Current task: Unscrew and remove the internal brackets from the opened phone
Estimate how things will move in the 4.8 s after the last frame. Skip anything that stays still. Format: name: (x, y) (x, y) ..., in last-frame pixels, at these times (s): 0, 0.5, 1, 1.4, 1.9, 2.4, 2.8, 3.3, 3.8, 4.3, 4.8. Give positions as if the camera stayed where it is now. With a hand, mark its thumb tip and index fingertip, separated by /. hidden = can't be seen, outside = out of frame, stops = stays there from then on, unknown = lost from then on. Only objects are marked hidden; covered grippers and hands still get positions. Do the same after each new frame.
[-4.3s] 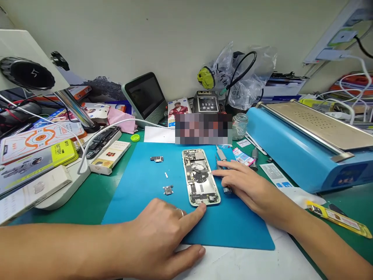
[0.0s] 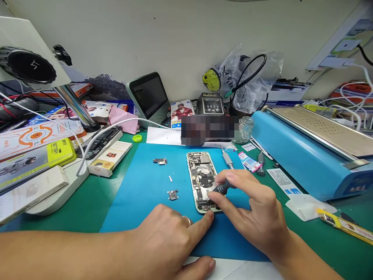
dark gray precision screwdriver: (222, 187) (223, 186) (222, 186) (222, 188) (224, 185) (227, 182) (225, 181) (225, 182) (226, 181) (231, 178) (228, 178)
left hand: (207, 266)/(209, 218) (207, 267)/(210, 218) (215, 271)/(212, 215) (205, 241)/(210, 213) (216, 266)/(212, 213) (213, 268)/(211, 215) (210, 269)/(211, 217) (209, 268)/(213, 215) (210, 267)/(213, 218) (210, 256)/(217, 220) (214, 261)/(216, 203)
right hand: (215, 190)/(219, 178) (219, 189)/(222, 175) (219, 190)/(221, 177) (220, 190)/(222, 176) (220, 188)/(222, 175) (220, 184)/(220, 174) (221, 182)/(225, 164) (222, 184)/(232, 164) (223, 182)/(233, 165) (230, 172)/(244, 158) (225, 175)/(237, 158)

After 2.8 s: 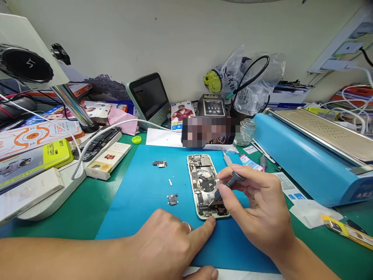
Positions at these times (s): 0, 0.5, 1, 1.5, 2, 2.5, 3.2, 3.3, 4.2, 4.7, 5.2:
dark gray precision screwdriver: (227, 185) (228, 187) (229, 186) (234, 183) (231, 183) (232, 181) (228, 184) (226, 186) (215, 190) (210, 193) (204, 195)
left hand: (211, 279)/(211, 222) (210, 277)/(213, 220) (211, 277)/(214, 224) (211, 265)/(218, 226) (215, 270)/(217, 208) (214, 274)/(216, 208) (220, 274)/(221, 238) outside/(219, 254) outside/(210, 261) outside/(212, 262) outside/(209, 263)
right hand: (222, 186)/(228, 168) (224, 188)/(235, 168) (225, 187)/(237, 169) (233, 176)/(248, 161) (227, 179)/(240, 162) (230, 177)/(243, 160) (224, 183)/(241, 164) (220, 187)/(233, 169) (208, 192)/(207, 186) (207, 194)/(208, 185) (202, 197)/(199, 186)

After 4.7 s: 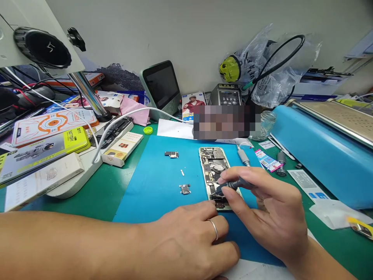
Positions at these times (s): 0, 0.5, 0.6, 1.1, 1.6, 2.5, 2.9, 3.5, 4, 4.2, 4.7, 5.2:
dark gray precision screwdriver: (228, 186) (223, 187) (223, 185) (222, 188) (228, 186) (227, 185) (229, 180) (263, 179) (264, 180) (265, 179) (265, 178) (261, 162)
left hand: outside/(225, 252) (230, 279)/(222, 253) (231, 279)/(221, 254) outside/(221, 253) (230, 251)/(223, 247) (226, 253)/(224, 249) outside/(225, 248) (232, 256)/(236, 220) (228, 259)/(238, 202) (230, 261)/(235, 198) (232, 262)/(233, 199) (232, 264)/(234, 211)
right hand: (224, 187)/(227, 177) (218, 190)/(223, 177) (220, 189)/(224, 175) (222, 190)/(221, 174) (223, 190)/(227, 173) (228, 188)/(230, 172) (222, 186)/(230, 163) (246, 179)/(282, 155) (250, 178)/(285, 155) (249, 177)/(281, 154) (253, 178)/(285, 154) (257, 156)/(282, 138)

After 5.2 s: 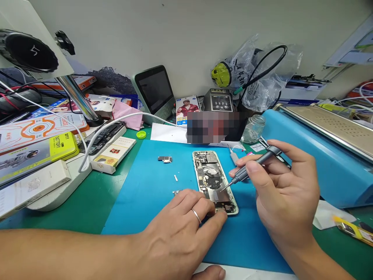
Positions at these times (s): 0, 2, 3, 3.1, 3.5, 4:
dark gray precision screwdriver: (251, 166) (267, 189) (249, 186) stops
right hand: (247, 160)/(269, 143) (248, 196)/(295, 168) (242, 190)/(264, 168) stops

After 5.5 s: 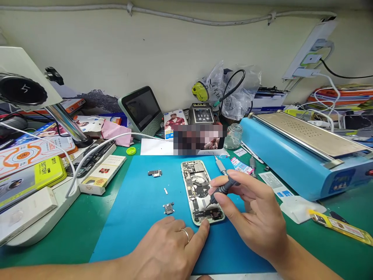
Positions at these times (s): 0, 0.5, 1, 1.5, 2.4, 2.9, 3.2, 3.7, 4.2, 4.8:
dark gray precision screwdriver: (221, 190) (221, 190) (221, 190) (220, 190) (215, 195) (214, 196) (214, 195) (213, 197) (211, 199) (209, 200)
left hand: outside/(209, 224) outside/(210, 226) outside/(209, 224) (215, 279)/(209, 225) (207, 279)/(208, 224) (209, 278)/(207, 226) (209, 279)/(207, 226) outside/(207, 226) (209, 279)/(208, 226) (206, 279)/(207, 226)
right hand: (219, 194)/(228, 172) (219, 194)/(228, 173) (218, 194)/(227, 171) (217, 196)/(224, 174) (212, 200)/(216, 179) (210, 200)/(213, 180) (212, 201)/(215, 181) (212, 204)/(215, 183) (219, 199)/(210, 186) (219, 200)/(208, 187)

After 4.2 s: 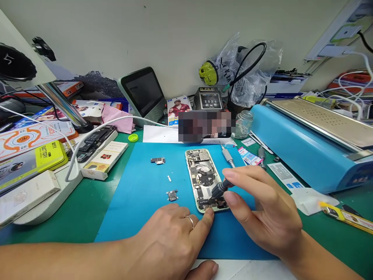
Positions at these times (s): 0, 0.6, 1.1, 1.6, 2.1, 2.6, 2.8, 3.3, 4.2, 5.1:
right hand: (228, 188)/(223, 174) (229, 190)/(220, 175) (222, 188)/(220, 174) (220, 191)/(220, 176) (223, 190)/(219, 176) (221, 192)/(220, 176) (222, 191)/(220, 174) (218, 193)/(222, 166) (215, 192)/(222, 163) (215, 192)/(224, 163)

